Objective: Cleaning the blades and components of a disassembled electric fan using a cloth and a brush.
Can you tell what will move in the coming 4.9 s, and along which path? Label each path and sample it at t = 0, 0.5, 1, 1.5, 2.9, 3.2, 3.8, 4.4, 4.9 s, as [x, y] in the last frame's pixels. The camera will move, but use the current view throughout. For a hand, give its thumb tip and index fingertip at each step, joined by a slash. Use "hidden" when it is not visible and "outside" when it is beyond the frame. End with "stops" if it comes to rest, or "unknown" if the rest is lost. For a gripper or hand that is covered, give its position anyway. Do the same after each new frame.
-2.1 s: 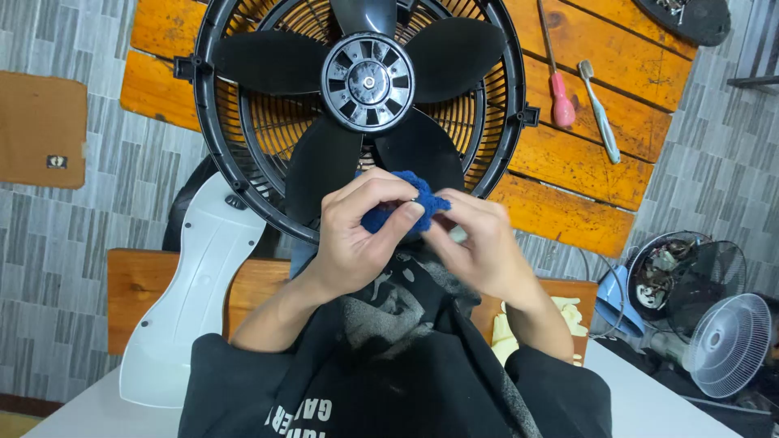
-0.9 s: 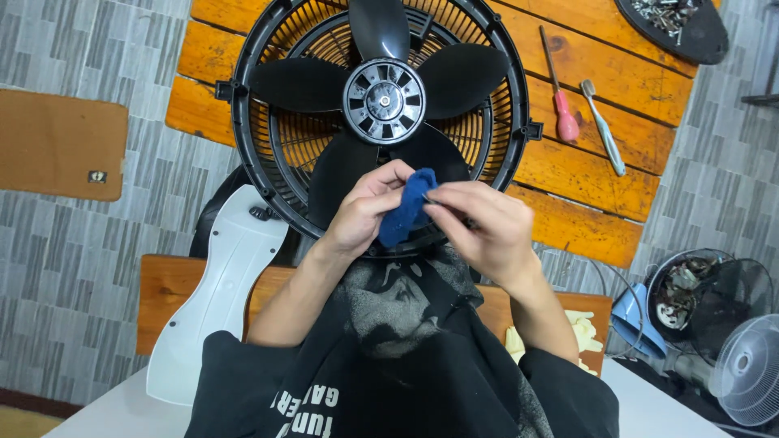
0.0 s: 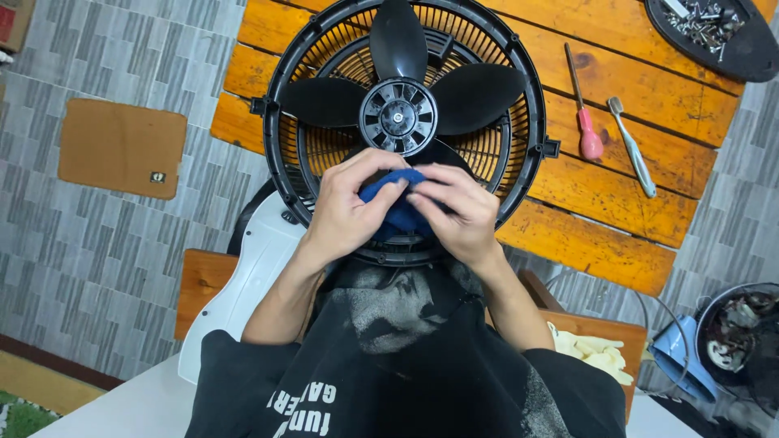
blue cloth: [397, 202] [419, 227] [414, 220] [417, 196] [377, 122] [395, 121] [393, 117] [416, 138] [471, 127]
left hand: [404, 177]/[412, 172] [410, 200]/[420, 178] [414, 206]/[417, 201] [387, 168]/[392, 168] [372, 171]/[359, 118] [369, 164]/[357, 117] [374, 171]/[359, 119] [370, 163]/[359, 116] [384, 184]/[354, 126]
right hand: [408, 191]/[411, 188] [422, 214]/[430, 215] [417, 223]/[427, 222] [407, 187]/[404, 180] [374, 122]/[371, 114] [371, 121]/[365, 115] [378, 116]/[370, 116] [415, 137]/[408, 135] [473, 144]/[481, 140]

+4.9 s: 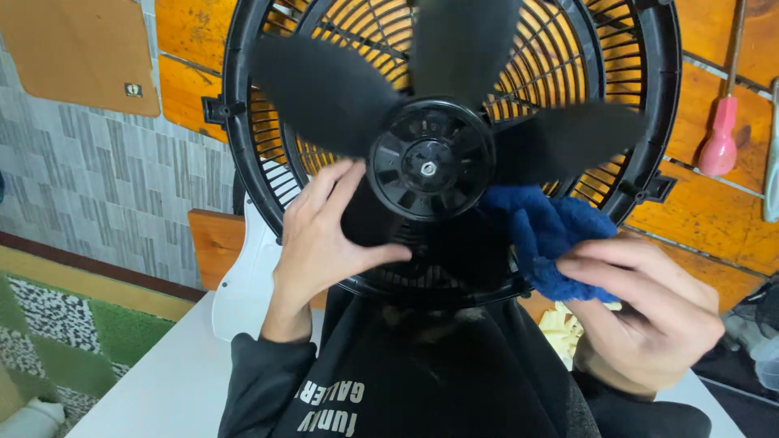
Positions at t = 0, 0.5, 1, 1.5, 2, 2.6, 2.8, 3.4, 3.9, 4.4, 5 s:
blue cloth: [550, 241] [496, 226] [440, 211] [447, 207] [456, 214] [465, 212] [476, 215] [477, 222] [481, 224] [490, 225] [475, 387]
black five-blade fan propeller: [430, 163] [420, 164] [425, 163] [426, 159] [430, 157] [431, 157] [439, 158] [438, 161] [439, 159] [441, 158] [425, 179]
left hand: [408, 253]/[363, 164] [370, 190]/[301, 86] [364, 206]/[310, 124] [363, 205]/[312, 135] [369, 215]/[316, 140] [363, 208]/[315, 147] [363, 217]/[317, 149] [361, 210]/[319, 156] [364, 210]/[317, 158] [372, 217]/[316, 168] [431, 358]/[443, 325]

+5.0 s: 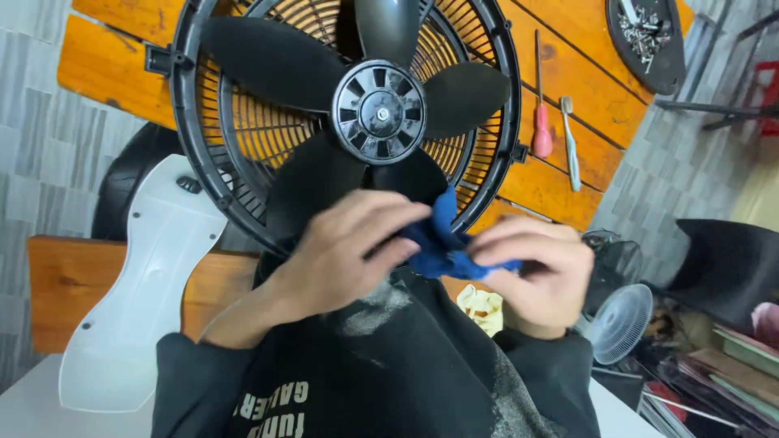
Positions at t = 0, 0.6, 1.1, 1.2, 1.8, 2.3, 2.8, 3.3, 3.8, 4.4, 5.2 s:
blue cloth: [448, 247] [424, 228] [436, 210] [431, 205] [424, 212] [422, 209] [410, 220] [409, 229] [400, 205] [390, 190] [408, 176]
left hand: [408, 240]/[416, 208] [423, 208]/[429, 210] [427, 185]/[432, 189] [424, 185]/[429, 189] [413, 181]/[423, 180] [408, 183]/[413, 179] [409, 214]/[423, 206] [395, 224]/[400, 222] [327, 121]/[302, 33] [330, 140]/[293, 49] [332, 150]/[288, 60]
right hand: [474, 275]/[476, 261] [435, 231]/[454, 216] [471, 207]/[470, 206] [443, 223]/[445, 221] [429, 196]/[436, 189] [432, 198]/[437, 195] [418, 212]/[428, 217] [395, 227]/[393, 204] [397, 161]/[388, 146] [377, 160]/[358, 145] [404, 145]/[393, 134]

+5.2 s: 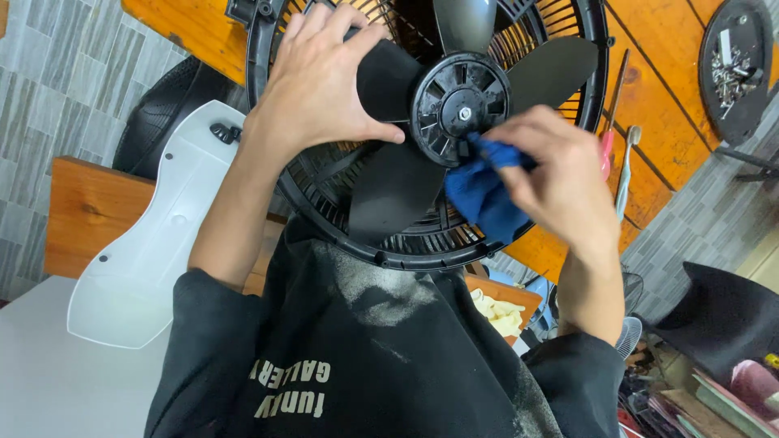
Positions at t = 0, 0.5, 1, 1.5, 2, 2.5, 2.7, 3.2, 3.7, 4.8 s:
blue cloth: [487, 189] [467, 175] [466, 170] [481, 177] [498, 160] [490, 167] [492, 158] [487, 162] [474, 153] [490, 176]
black five-blade fan propeller: [463, 111] [463, 114] [457, 114] [444, 111] [438, 107] [438, 110] [440, 109] [456, 115] stops
left hand: [403, 140]/[383, 34] [404, 144]/[379, 44] [402, 138]/[380, 45] [396, 136]/[384, 38] [396, 138]/[384, 40] [394, 139]/[383, 42] [393, 142]/[382, 43] [400, 146]/[376, 50] [401, 146]/[375, 52] [402, 152]/[370, 54]
right hand: [492, 156]/[481, 141] [459, 139]/[441, 120] [442, 131]/[431, 121] [468, 141]/[447, 128] [447, 135]/[424, 116] [440, 125]/[429, 117] [447, 134]/[441, 117] [452, 153]/[444, 129] [465, 148]/[451, 129] [480, 180]/[468, 160]

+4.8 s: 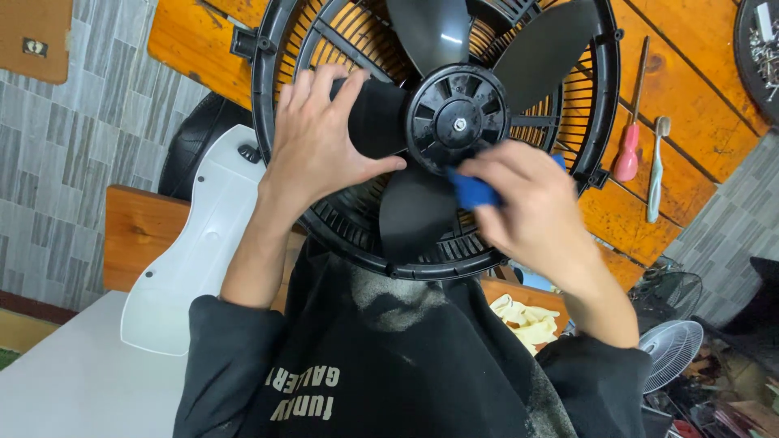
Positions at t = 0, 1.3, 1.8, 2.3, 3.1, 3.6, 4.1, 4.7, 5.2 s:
blue cloth: [487, 187] [494, 150] [496, 152] [498, 151] [506, 150] [565, 178] [499, 136] [503, 132] [512, 140]
left hand: [404, 166]/[365, 75] [399, 141]/[377, 25] [398, 140]/[376, 27] [399, 143]/[374, 28] [396, 146]/[374, 29] [386, 193]/[339, 105] [402, 209]/[344, 141] stops
right hand: [476, 192]/[464, 172] [446, 148]/[425, 147] [459, 152]/[425, 144] [467, 146]/[462, 136] [437, 155]/[423, 146] [597, 230]/[599, 219] [467, 181]/[439, 155] [470, 172]/[442, 154] [472, 192]/[450, 182]

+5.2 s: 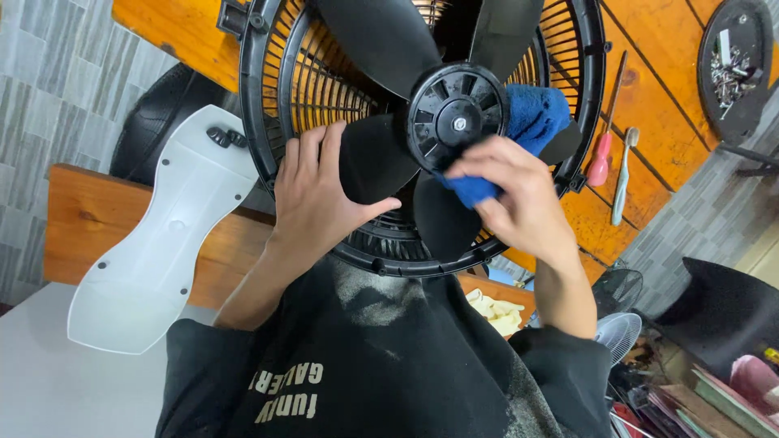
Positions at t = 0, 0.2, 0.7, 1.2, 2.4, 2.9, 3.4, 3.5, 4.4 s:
blue cloth: [517, 136] [536, 165] [496, 228] [477, 211] [478, 214] [510, 267] [521, 238] [517, 231] [490, 166]
left hand: [400, 203]/[341, 127] [404, 221]/[341, 137] [415, 186]/[361, 79] [415, 185]/[369, 98] [406, 177]/[374, 96] [467, 277]/[476, 245] [483, 245]/[474, 245] [479, 236]/[472, 237] [396, 109]/outside
right hand: [475, 186]/[452, 175] [571, 271]/[551, 249] [505, 185]/[487, 166] [486, 169]/[453, 150] [467, 169]/[444, 158] [500, 281]/[482, 270] [480, 260]/[470, 233] [476, 250]/[468, 231] [455, 149]/[440, 146]

